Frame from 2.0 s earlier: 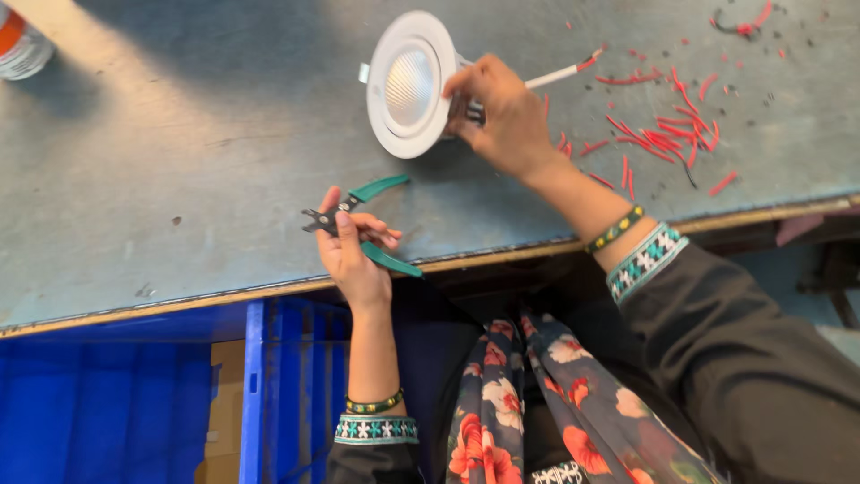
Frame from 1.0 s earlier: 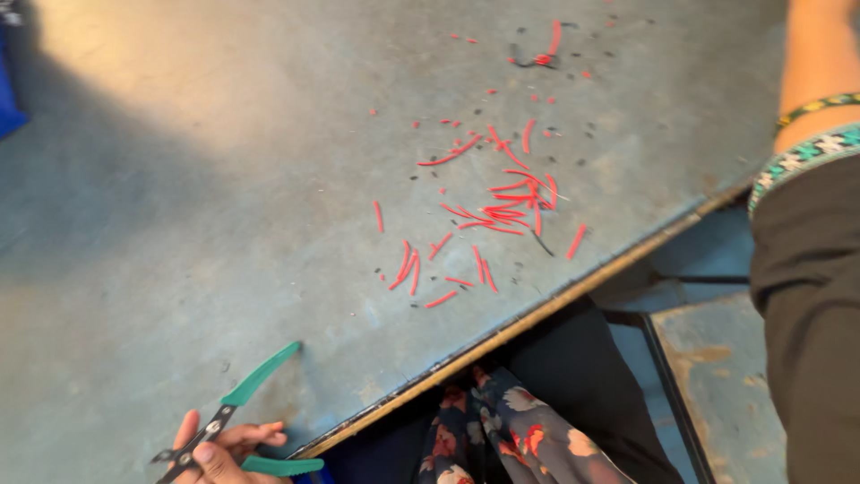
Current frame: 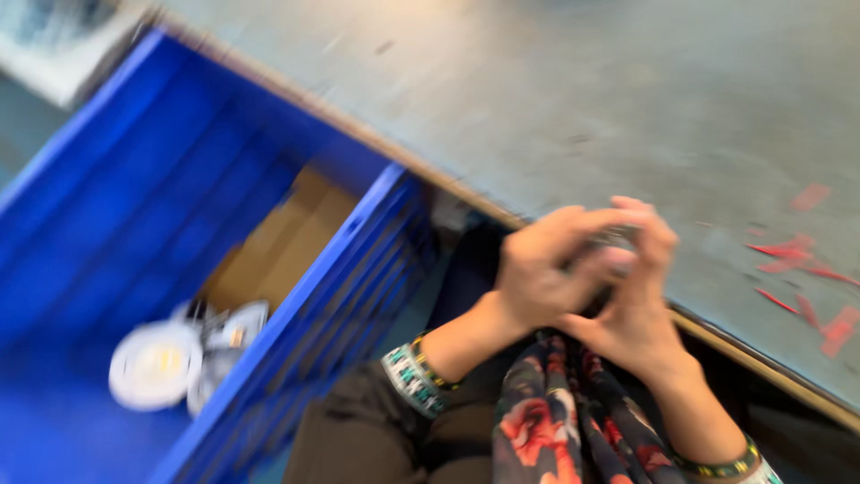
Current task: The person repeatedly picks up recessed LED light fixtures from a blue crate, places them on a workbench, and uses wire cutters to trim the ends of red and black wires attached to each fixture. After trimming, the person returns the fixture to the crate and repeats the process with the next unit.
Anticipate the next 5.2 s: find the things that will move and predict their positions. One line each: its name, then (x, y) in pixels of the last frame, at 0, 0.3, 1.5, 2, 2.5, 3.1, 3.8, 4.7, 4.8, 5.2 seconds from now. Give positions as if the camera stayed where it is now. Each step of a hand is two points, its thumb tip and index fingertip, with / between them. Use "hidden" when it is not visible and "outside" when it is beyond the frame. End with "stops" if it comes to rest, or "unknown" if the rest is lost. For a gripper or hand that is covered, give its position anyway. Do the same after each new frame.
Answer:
green-handled wire cutters: (615, 242) (528, 294) hidden (625, 254) (583, 238) outside outside outside outside outside
white recessed LED light fixture: (157, 364) (157, 364) (150, 380) (186, 345) (327, 302) (731, 179) (706, 134) (706, 134) (706, 134) (706, 144)
left hand: (618, 259)/(620, 219) (557, 329)/(550, 285) (145, 389)/(92, 358) (178, 344)/(150, 328) unknown
right hand: (536, 309)/(615, 220) (470, 345)/(495, 271) unknown

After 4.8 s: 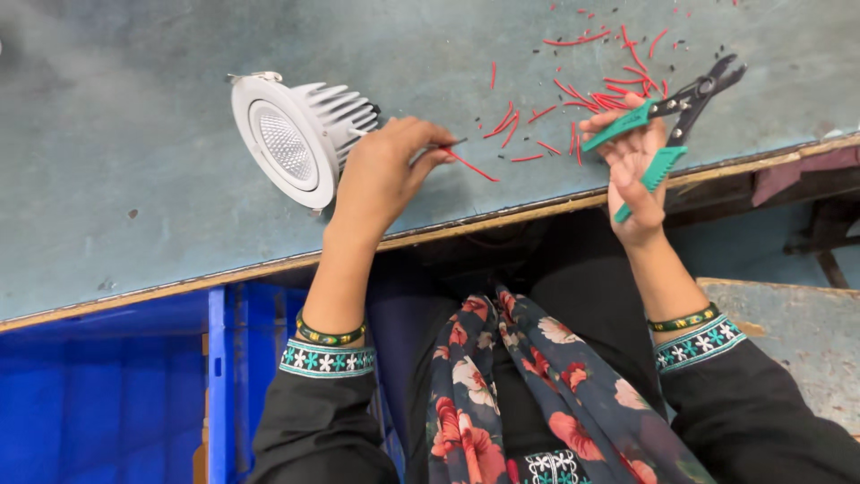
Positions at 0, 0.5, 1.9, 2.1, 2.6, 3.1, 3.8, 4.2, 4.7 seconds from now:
green-handled wire cutters: (669, 121) (662, 121) (500, 158) (493, 165) (491, 170) (493, 172) (506, 175) (493, 172) (517, 143)
white recessed LED light fixture: (298, 136) (298, 140) (252, 147) stops
left hand: (448, 155)/(445, 137) (424, 197)/(436, 175) (428, 150)/(427, 142) (432, 153)/(431, 142) (443, 164)/(440, 157) (444, 165)/(443, 159) (446, 165)/(442, 158) (446, 161)/(443, 154) (442, 154)/(433, 145)
right hand: (616, 173)/(631, 91) (619, 172)/(627, 90) (504, 196)/(513, 116) (502, 203)/(507, 123) (497, 200)/(503, 123) (489, 207)/(505, 132) (503, 198)/(519, 152) (495, 204)/(507, 137) (500, 191)/(533, 114)

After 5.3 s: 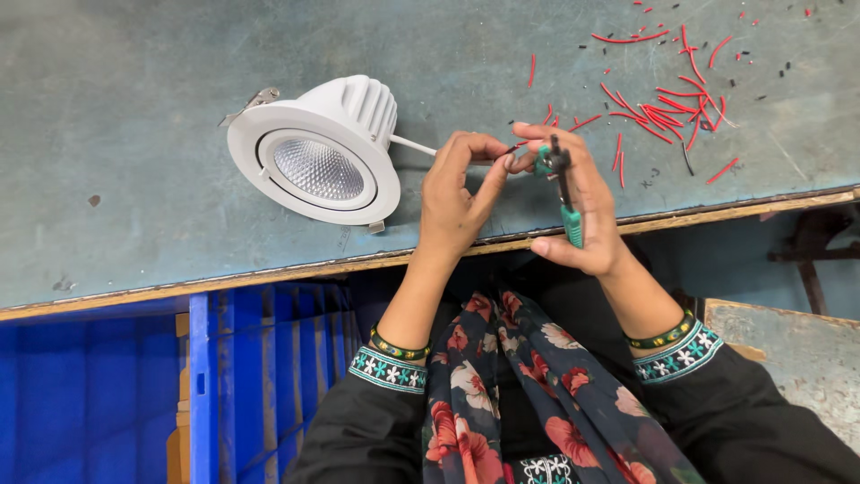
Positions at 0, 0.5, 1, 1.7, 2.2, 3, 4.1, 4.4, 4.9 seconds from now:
green-handled wire cutters: (560, 179) (542, 181) (546, 174) (542, 171) (577, 161) (554, 165) (555, 174) (564, 198) (549, 197)
left hand: (503, 157)/(495, 148) (506, 163)/(503, 143) (505, 158)/(501, 148) (498, 154)/(492, 151) (504, 158)/(496, 149) (504, 168)/(502, 158) (507, 167)/(503, 160) (519, 190)/(504, 188) (518, 169)/(516, 174)
right hand: (536, 242)/(533, 142) (529, 239)/(525, 147) (535, 236)/(519, 151) (533, 236)/(515, 149) (548, 196)/(576, 123) (561, 198)/(575, 129) (566, 184)/(572, 157) (566, 219)/(568, 187) (561, 261)/(536, 220)

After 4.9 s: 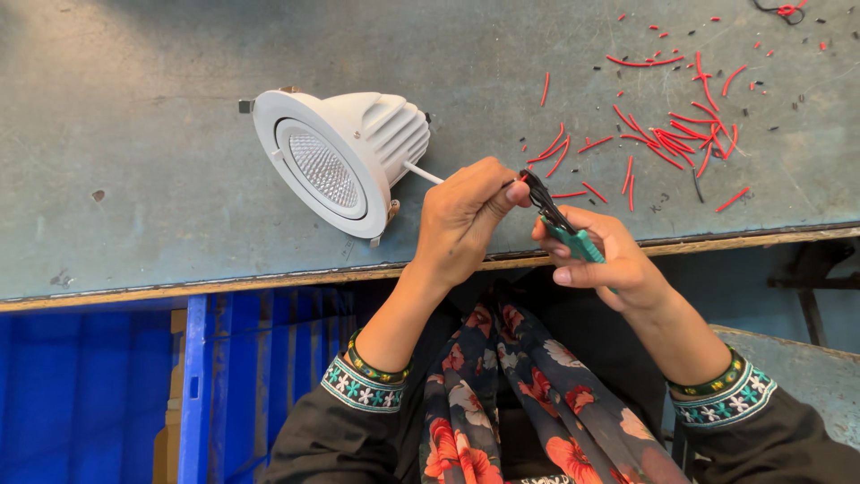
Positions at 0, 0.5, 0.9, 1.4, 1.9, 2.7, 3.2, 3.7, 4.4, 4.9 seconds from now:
green-handled wire cutters: (555, 218) (603, 185) (643, 153) (555, 179) (551, 184) (555, 187) (573, 220) (549, 219) (713, 172) (854, 169)
white recessed LED light fixture: (339, 157) (340, 183) (333, 181) (333, 181) (333, 181) (333, 181) (332, 165) (336, 163) (328, 177) (325, 176)
left hand: (525, 190)/(523, 194) (528, 174)/(531, 180) (516, 183)/(509, 173) (507, 183)/(505, 179) (506, 183)/(504, 176) (505, 182)/(503, 178) (523, 215)/(517, 215) (508, 192)/(512, 197) (517, 197)/(522, 186) (406, 220)/(292, 168)
right hand: (564, 282)/(540, 239) (616, 247)/(561, 209) (601, 205)/(620, 136) (557, 217)/(566, 146) (558, 217)/(560, 150) (569, 196)/(573, 163) (570, 251)/(574, 210) (562, 287)/(531, 236) (663, 240)/(663, 167) (780, 200)/(826, 143)

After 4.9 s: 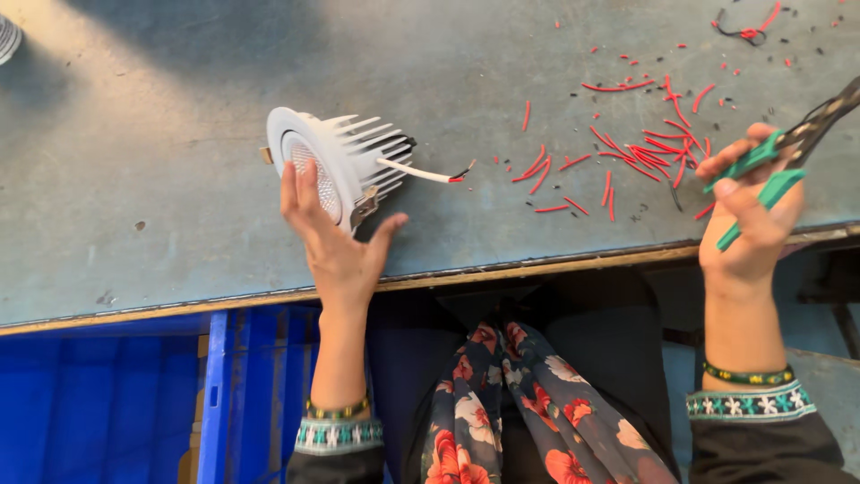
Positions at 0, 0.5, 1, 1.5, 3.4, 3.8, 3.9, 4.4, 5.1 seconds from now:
green-handled wire cutters: (783, 155) outside (829, 232) (848, 238) hidden hidden (454, 283) (402, 266) (591, 283)
white recessed LED light fixture: (332, 168) (381, 68) outside outside hidden hidden hidden hidden hidden
white recessed LED light fixture: hidden hidden hidden hidden outside outside outside (144, 463) (323, 262)
left hand: (397, 206)/(306, 159) (366, 50)/(357, 44) (853, 21)/outside (833, 77)/outside outside outside outside (104, 475)/outside (312, 244)/(254, 229)
right hand: (726, 186)/(759, 136) (825, 222)/(818, 169) (792, 238)/(814, 194) (795, 239)/(830, 198) unknown

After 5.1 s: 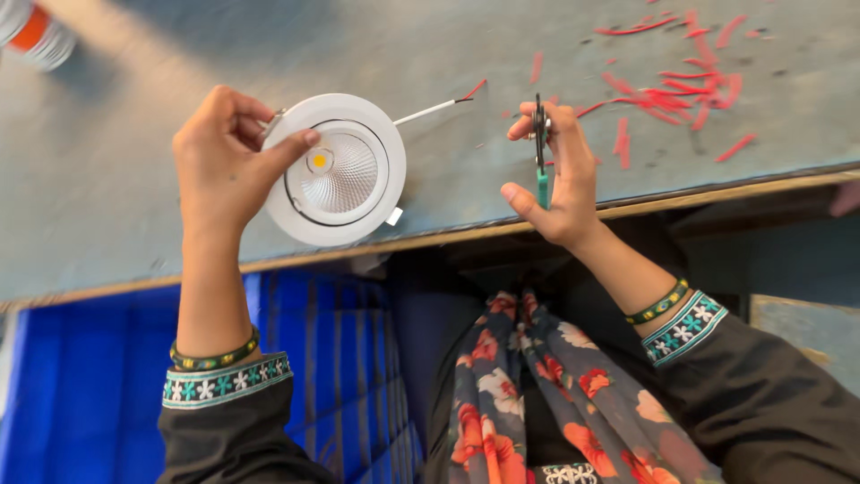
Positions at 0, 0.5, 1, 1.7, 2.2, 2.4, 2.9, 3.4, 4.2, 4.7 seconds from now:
green-handled wire cutters: (540, 151) (656, 127) (590, 130) (505, 142) (510, 139) (493, 151) stops
white recessed LED light fixture: (332, 169) (357, 116) (370, 86) (324, 135) stops
left hand: (308, 133)/(263, 120) (435, 121)/(428, 88) (466, 110)/(462, 104) (441, 134)/(439, 129) (430, 142)/(433, 137) (432, 143)/(435, 138) (434, 144)/(437, 138) (434, 146)/(437, 139) (437, 146)/(437, 138) (442, 150)/(441, 147)
right hand: (506, 184)/(530, 104) (592, 175)/(625, 102) (547, 180)/(570, 100) (494, 185)/(504, 105) (495, 186)/(505, 102) (499, 193)/(494, 112) (504, 180)/(501, 132) (509, 179)/(501, 130) (493, 195)/(489, 133) (499, 196)/(489, 123)

